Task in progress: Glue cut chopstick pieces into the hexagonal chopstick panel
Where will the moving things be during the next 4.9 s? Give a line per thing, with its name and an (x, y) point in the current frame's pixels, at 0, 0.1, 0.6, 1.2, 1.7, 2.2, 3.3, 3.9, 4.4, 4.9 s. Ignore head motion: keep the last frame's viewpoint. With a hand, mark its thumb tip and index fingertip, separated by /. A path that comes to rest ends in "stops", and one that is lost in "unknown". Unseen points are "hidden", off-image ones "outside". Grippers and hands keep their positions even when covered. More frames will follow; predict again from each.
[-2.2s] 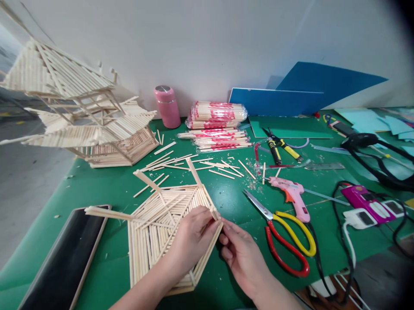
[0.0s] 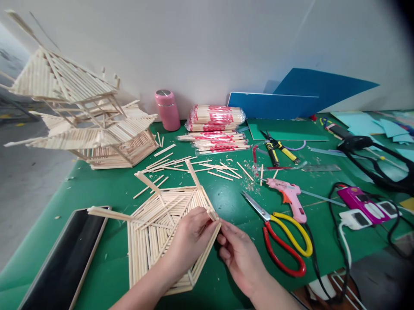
left hand: (216, 221)/(219, 227) (216, 222)/(219, 228) (218, 223)/(222, 224) (216, 220)/(219, 217) (218, 221)/(222, 225) (218, 221)/(222, 225) (217, 220)/(221, 224) (216, 219)/(220, 221) (216, 219)/(219, 224) (217, 220)/(219, 224)

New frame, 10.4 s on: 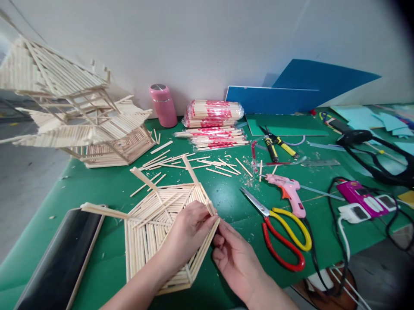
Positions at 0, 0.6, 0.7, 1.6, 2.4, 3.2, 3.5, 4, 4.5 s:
left hand: (214, 216)/(219, 221) (215, 216)/(219, 221) (215, 216)/(219, 221) (211, 221)/(217, 222) (215, 216)/(219, 219) (216, 216)/(220, 224) (216, 216)/(221, 225) (200, 225)/(202, 212) (192, 274)/(194, 239)

